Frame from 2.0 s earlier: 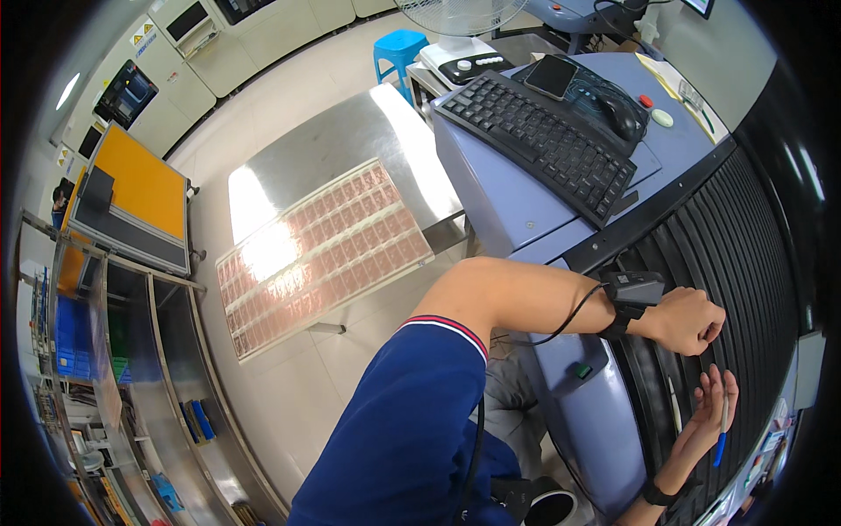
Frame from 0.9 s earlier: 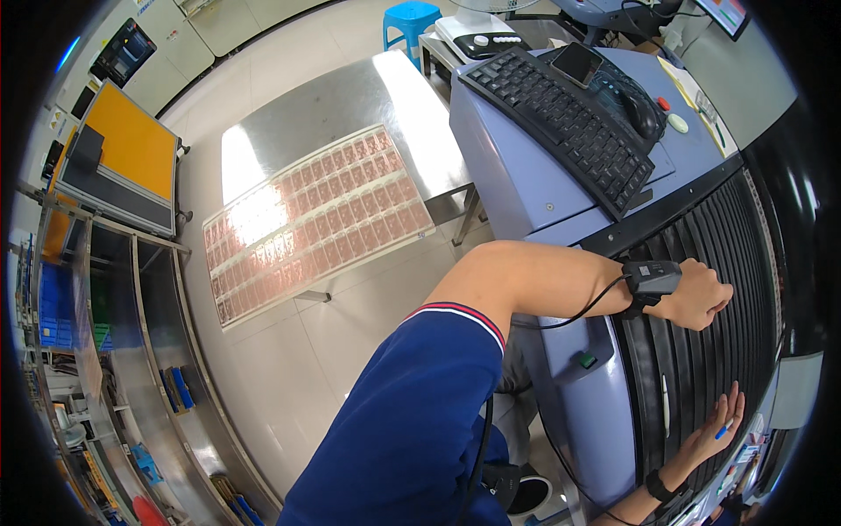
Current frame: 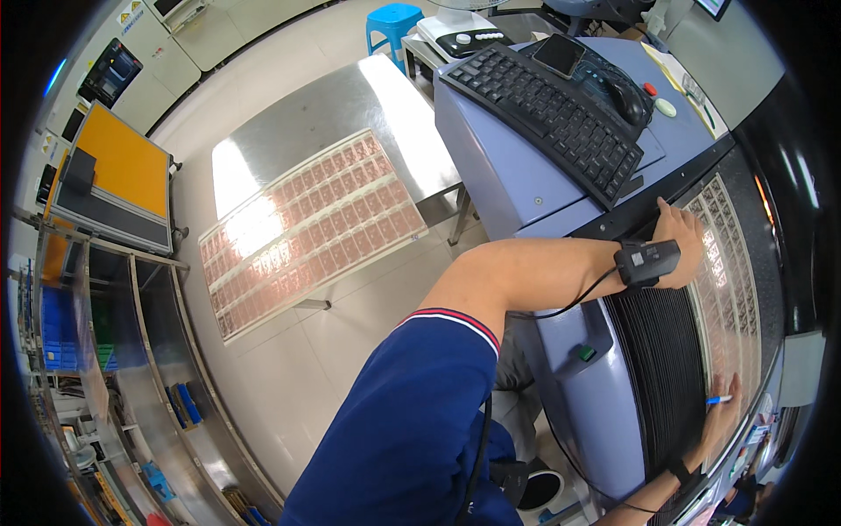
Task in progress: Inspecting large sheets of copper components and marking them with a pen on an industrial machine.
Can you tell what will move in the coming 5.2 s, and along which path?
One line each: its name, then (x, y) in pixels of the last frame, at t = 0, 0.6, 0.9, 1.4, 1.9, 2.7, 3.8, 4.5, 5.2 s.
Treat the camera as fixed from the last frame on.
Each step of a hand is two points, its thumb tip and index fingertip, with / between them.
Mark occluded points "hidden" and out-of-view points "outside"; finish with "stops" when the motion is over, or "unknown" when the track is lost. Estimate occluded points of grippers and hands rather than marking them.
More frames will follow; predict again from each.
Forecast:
white pen with blue cap: (723, 398) (705, 431) (673, 516) (650, 511) (646, 512) (648, 517) outside (653, 525) outside
large copper circuit sheet: (725, 309) (743, 277) (665, 290) (663, 341) (659, 340) (654, 345) (550, 153) (315, 226) (347, 228)
left hand: (683, 261)/(689, 220) (736, 345)/(750, 265) (561, 231)/(554, 200) (531, 188)/(518, 188) (535, 180)/(522, 177) (532, 182)/(525, 188) (235, 175)/(257, 158) (283, 280)/(286, 278) (295, 278)/(306, 277)
right hand: (724, 380)/(734, 374) (726, 396)/(736, 392) (684, 509)/(687, 478) (647, 482)/(647, 479) (646, 482)/(645, 481) (649, 482)/(649, 484) (653, 508)/(650, 504) (660, 509)/(658, 501) (652, 517)/(654, 508)

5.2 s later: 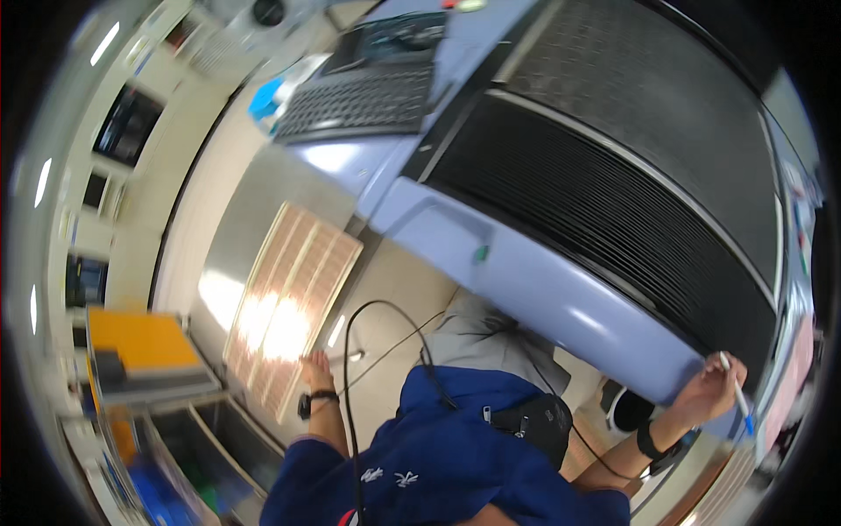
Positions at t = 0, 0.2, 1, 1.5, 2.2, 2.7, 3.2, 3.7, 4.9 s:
white pen with blue cap: (738, 392) (726, 443) (655, 503) hidden hidden (656, 310) (633, 289) (711, 399) hidden
large copper circuit sheet: (720, 497) (720, 497) (692, 498) hidden hidden (805, 228) (814, 249) (752, 156) (679, 57)
left hand: (295, 354)/(306, 348) (301, 339)/(292, 331) (288, 196)/(300, 187) (327, 115)/(339, 118) (350, 131)/(363, 135) (359, 125)/(367, 130) (350, 121)/(357, 125) (368, 133)/(377, 139) (381, 134)/(389, 138)
right hand: (731, 375)/(727, 362) (736, 412)/(739, 401) (655, 508)/(664, 506) unknown

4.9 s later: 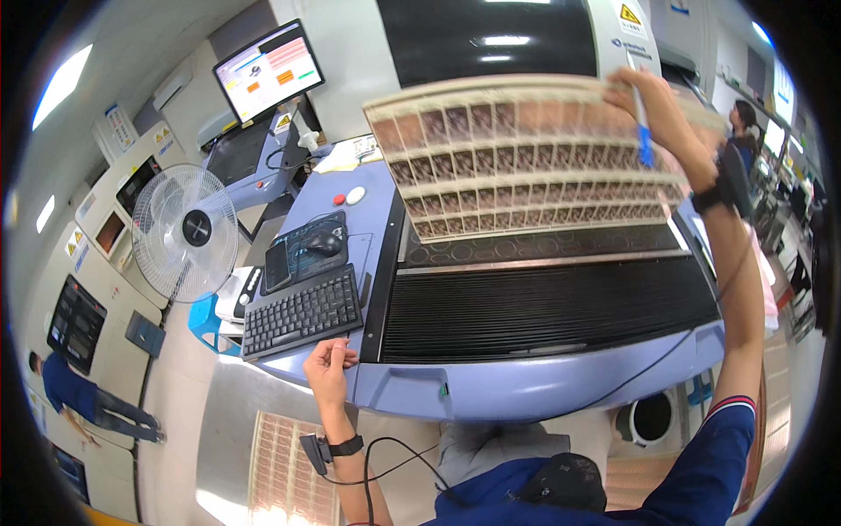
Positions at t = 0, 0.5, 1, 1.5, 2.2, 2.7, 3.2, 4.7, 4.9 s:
white pen with blue cap: (640, 112) (543, 244) (543, 286) (546, 298) (560, 296) (524, 267) (693, 424) (657, 496) (658, 495)
large copper circuit sheet: (532, 158) (539, 165) (535, 216) (523, 213) (502, 222) (585, 174) hidden hidden hidden
bunch of striped copper sheets: (640, 483) (640, 483) (640, 483) (640, 483) (640, 483) (640, 483) (640, 483) (657, 492) (661, 490)
left hand: (341, 341)/(348, 342) (338, 343)/(345, 344) (330, 347)/(337, 347) (282, 351)/(278, 346) (269, 370)/(263, 364) unknown
right hand: (614, 91)/(613, 75) (534, 235)/(539, 209) (529, 285)/(536, 263) (528, 298)/(531, 267) (541, 307)/(544, 272) (518, 258)/(529, 255) (701, 393)/(696, 389) (654, 500)/(680, 485) (656, 500)/(680, 485)

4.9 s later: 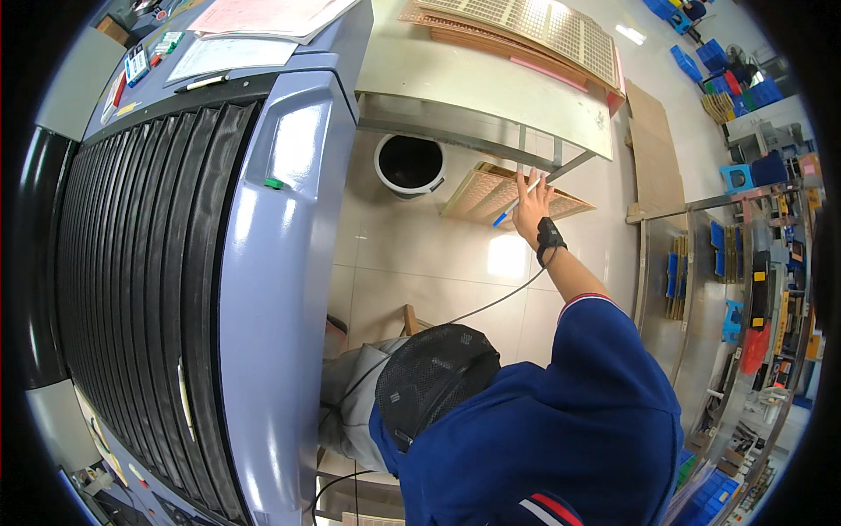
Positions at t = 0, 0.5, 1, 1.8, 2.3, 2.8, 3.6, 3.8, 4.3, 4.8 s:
white pen with blue cap: (518, 201) (516, 193) (516, 188) (518, 185) (518, 178) (517, 173) (460, 188) (302, 224) (131, 394) (140, 400)
bunch of striped copper sheets: (513, 199) (511, 197) (509, 194) (508, 192) (505, 190) (499, 194) (366, 382) stops
left hand: outside outside outside outside outside outside outside (184, 523)/(186, 525) (167, 454)/(170, 459) (169, 458)/(173, 462)
right hand: (523, 204)/(522, 172) (522, 196)/(525, 161) (520, 190)/(528, 156) (519, 188)/(529, 152) (522, 182)/(529, 151) (520, 176)/(530, 146) (443, 176)/(438, 165) (238, 196)/(224, 171) (113, 397)/(105, 388) (124, 402)/(115, 392)

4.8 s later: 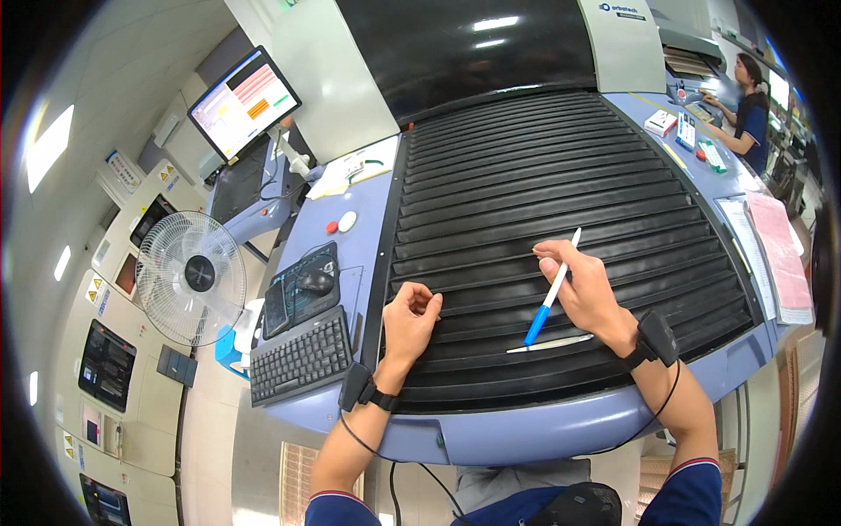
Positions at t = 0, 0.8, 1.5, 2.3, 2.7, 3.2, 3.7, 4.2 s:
white pen with blue cap: (553, 287) (543, 296) (548, 285) (558, 272) (585, 240) (589, 244) hidden hidden
large copper circuit sheet: hidden hidden hidden (505, 112) (505, 112) (515, 214) (589, 85) (517, 204)
left hand: (440, 295)/(432, 298) (441, 297)/(433, 300) (435, 293)/(428, 294) (426, 290)/(419, 291) (410, 282)/(395, 270) (405, 259)/(394, 260) (427, 258)/(408, 244) (412, 275)/(393, 255)
right hand: (544, 264)/(542, 248) (533, 275)/(533, 262) (540, 265)/(540, 253) (552, 250)/(552, 238) (581, 221)/(582, 213) (575, 252)/(569, 217) (629, 55)/(640, 54) (636, 181)/(625, 183)

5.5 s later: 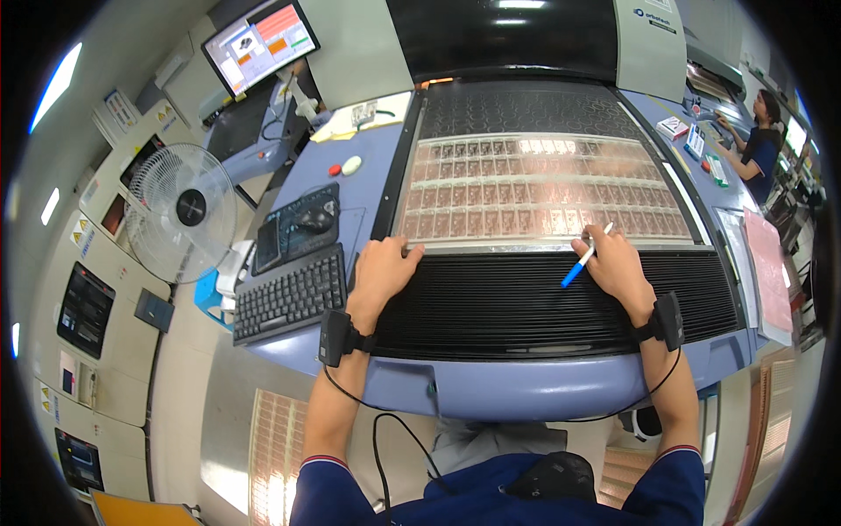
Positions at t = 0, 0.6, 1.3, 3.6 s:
white pen with blue cap: (586, 256) (584, 267) (482, 262) hidden
large copper circuit sheet: (541, 191) (566, 200) (598, 137) hidden
left hand: (419, 250)/(401, 252) (276, 308)/(270, 305) (443, 250)/(436, 248) (450, 281)/(448, 269)
right hand: (580, 245)/(594, 240) (579, 252)/(592, 251) (476, 266)/(481, 256) (467, 292)/(457, 271)

